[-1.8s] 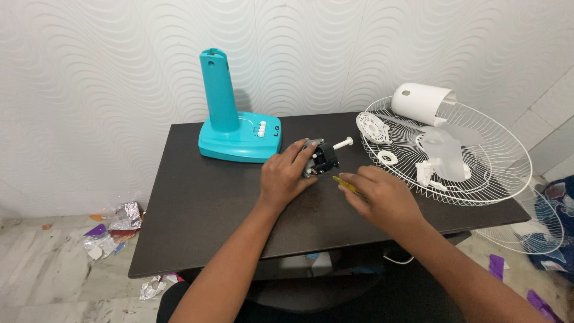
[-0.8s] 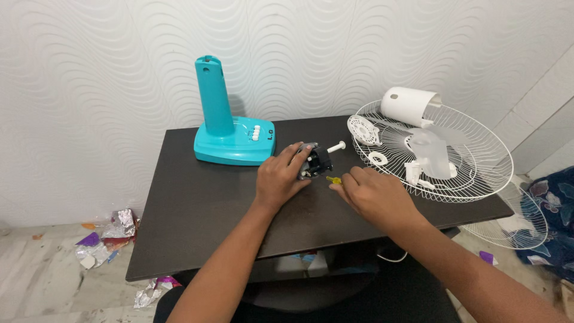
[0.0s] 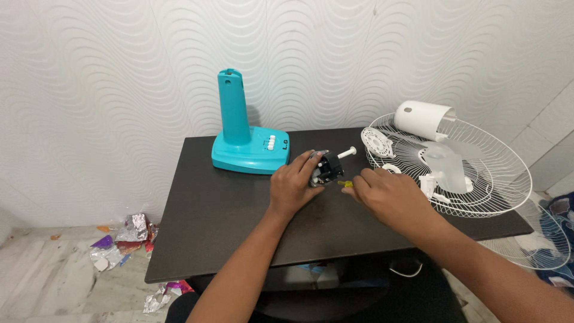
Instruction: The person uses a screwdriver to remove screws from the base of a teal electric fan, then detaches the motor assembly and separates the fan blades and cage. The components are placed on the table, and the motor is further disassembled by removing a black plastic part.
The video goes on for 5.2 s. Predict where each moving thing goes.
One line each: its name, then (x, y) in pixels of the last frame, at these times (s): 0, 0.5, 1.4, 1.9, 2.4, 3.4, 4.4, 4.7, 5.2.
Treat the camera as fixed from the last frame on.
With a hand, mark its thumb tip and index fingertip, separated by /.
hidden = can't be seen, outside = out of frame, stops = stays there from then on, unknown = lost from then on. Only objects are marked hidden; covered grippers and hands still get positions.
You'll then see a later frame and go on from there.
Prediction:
fan motor with black gearbox and white knob: (325, 169) (325, 169) (323, 170) (326, 170) (324, 171) (327, 171) (336, 178) (335, 183) (331, 177)
yellow-handled screwdriver: (345, 184) (345, 181) (342, 184) (344, 181) (343, 182) (343, 183) (377, 201) (398, 189) (363, 198)
left hand: (321, 187)/(319, 153) (321, 189)/(320, 154) (321, 188)/(319, 154) (320, 189)/(321, 155) (321, 190)/(322, 156) (321, 191)/(323, 157) (329, 196)/(335, 162) (328, 194)/(335, 161) (328, 193)/(326, 159)
right hand: (347, 192)/(364, 186) (351, 187)/(356, 176) (351, 191)/(354, 180) (351, 188)/(359, 181) (349, 188)/(354, 177) (360, 191)/(354, 180) (379, 205)/(380, 202) (393, 194)/(397, 184) (351, 199)/(358, 171)

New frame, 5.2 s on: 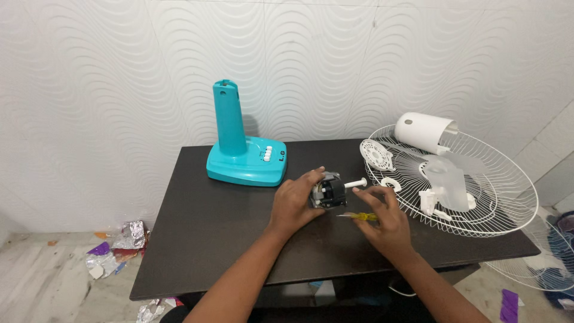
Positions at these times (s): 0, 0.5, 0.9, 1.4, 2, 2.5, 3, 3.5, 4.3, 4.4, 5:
fan motor with black gearbox and white knob: (328, 191) (326, 194) (327, 191) (326, 195) (316, 203) (312, 198) stops
yellow-handled screwdriver: (361, 216) (346, 217) (371, 201) (410, 218) (413, 223) (414, 220) (412, 215) (409, 221) (398, 236) (392, 236) (386, 232)
left hand: (325, 209)/(322, 175) (323, 211)/(321, 179) (321, 207)/(322, 176) (308, 199)/(326, 174) (302, 200)/(325, 174) (384, 244)/(388, 239) (403, 224)/(393, 193) (386, 232)/(377, 203) (363, 226)/(371, 213) (369, 218)/(369, 207) (374, 231)/(378, 224)
right hand: (349, 217)/(356, 188) (335, 214)/(338, 183) (361, 201)/(360, 181) (404, 219)/(408, 204) (411, 215)/(414, 211) (411, 213)/(412, 208) (409, 207)/(413, 204) (405, 214)/(407, 207) (381, 230)/(379, 213) (377, 233)/(375, 215) (378, 232)/(382, 220)

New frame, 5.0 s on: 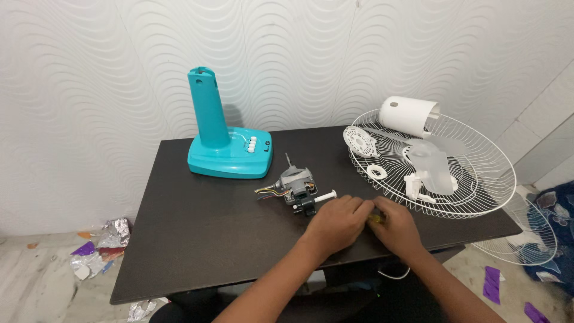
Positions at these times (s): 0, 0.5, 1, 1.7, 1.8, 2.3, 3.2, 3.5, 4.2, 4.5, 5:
fan motor with black gearbox and white knob: (299, 188) (299, 188) (308, 183) (299, 165) (300, 167) (302, 171) stops
yellow-handled screwdriver: (375, 218) (379, 210) (376, 196) (375, 196) (377, 195) (354, 190) (323, 203) (320, 206) (323, 212) (326, 212) (342, 200)
left hand: (362, 217)/(366, 210) (305, 234)/(314, 180) (316, 201)/(317, 164) (319, 179)/(291, 148) (319, 180)/(292, 151) (321, 182)/(298, 143) (318, 186)/(298, 144) stops
right hand: (367, 217)/(371, 205) (365, 211)/(363, 207) (355, 197)/(353, 193) (353, 198)/(352, 192) (353, 197)/(351, 190) (326, 188)/(326, 181) (315, 190)/(315, 184) (320, 189)/(317, 183) (319, 198)/(312, 185) (325, 201)/(313, 184) (336, 212)/(340, 192)

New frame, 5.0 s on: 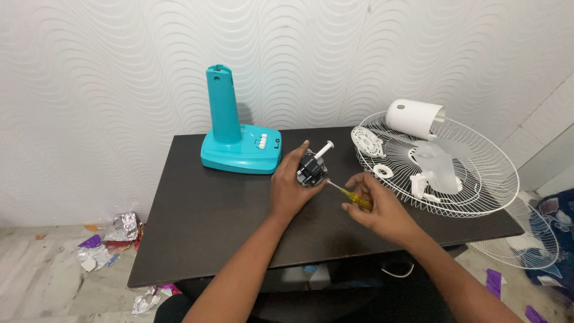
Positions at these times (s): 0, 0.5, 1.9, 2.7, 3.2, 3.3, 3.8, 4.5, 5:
yellow-handled screwdriver: (351, 196) (345, 194) stops
left hand: (326, 179)/(307, 140) (325, 185)/(309, 144) (325, 187)/(312, 145) (325, 187)/(313, 146) (326, 188)/(314, 148) (326, 188)/(313, 148) (326, 189)/(313, 148) (326, 190)/(314, 149) (322, 192)/(319, 153)
right hand: (345, 207)/(349, 188) (347, 205)/(342, 188) (341, 200)/(350, 191) (345, 199)/(355, 193) (341, 198)/(359, 195) (340, 199)/(355, 192) (341, 201)/(353, 191) (342, 200)/(352, 192) (342, 194)/(355, 202)

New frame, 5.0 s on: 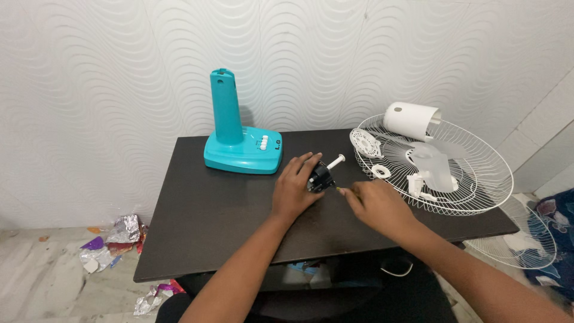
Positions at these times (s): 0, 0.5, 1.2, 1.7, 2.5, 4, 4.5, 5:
fan motor with black gearbox and white knob: (319, 177) (322, 180) (324, 181) (327, 186) (329, 186) (310, 171) (314, 173) (316, 176)
yellow-handled screwdriver: (343, 190) (346, 197) (346, 195) (345, 200) (356, 204) (341, 184) (336, 184) (336, 183)
left hand: (322, 191)/(319, 154) (323, 193)/(323, 155) (325, 195)/(325, 155) (324, 199)/(330, 162) (324, 201)/(331, 162) (327, 182)/(308, 145) (328, 184)/(312, 147) (328, 187)/(316, 149)
right hand: (341, 193)/(355, 201) (350, 203)/(360, 199) (346, 204)/(360, 201) (350, 211)/(349, 200) (351, 208)/(352, 201) (345, 192)/(344, 181) (338, 189)/(352, 185) (337, 191)/(349, 187)

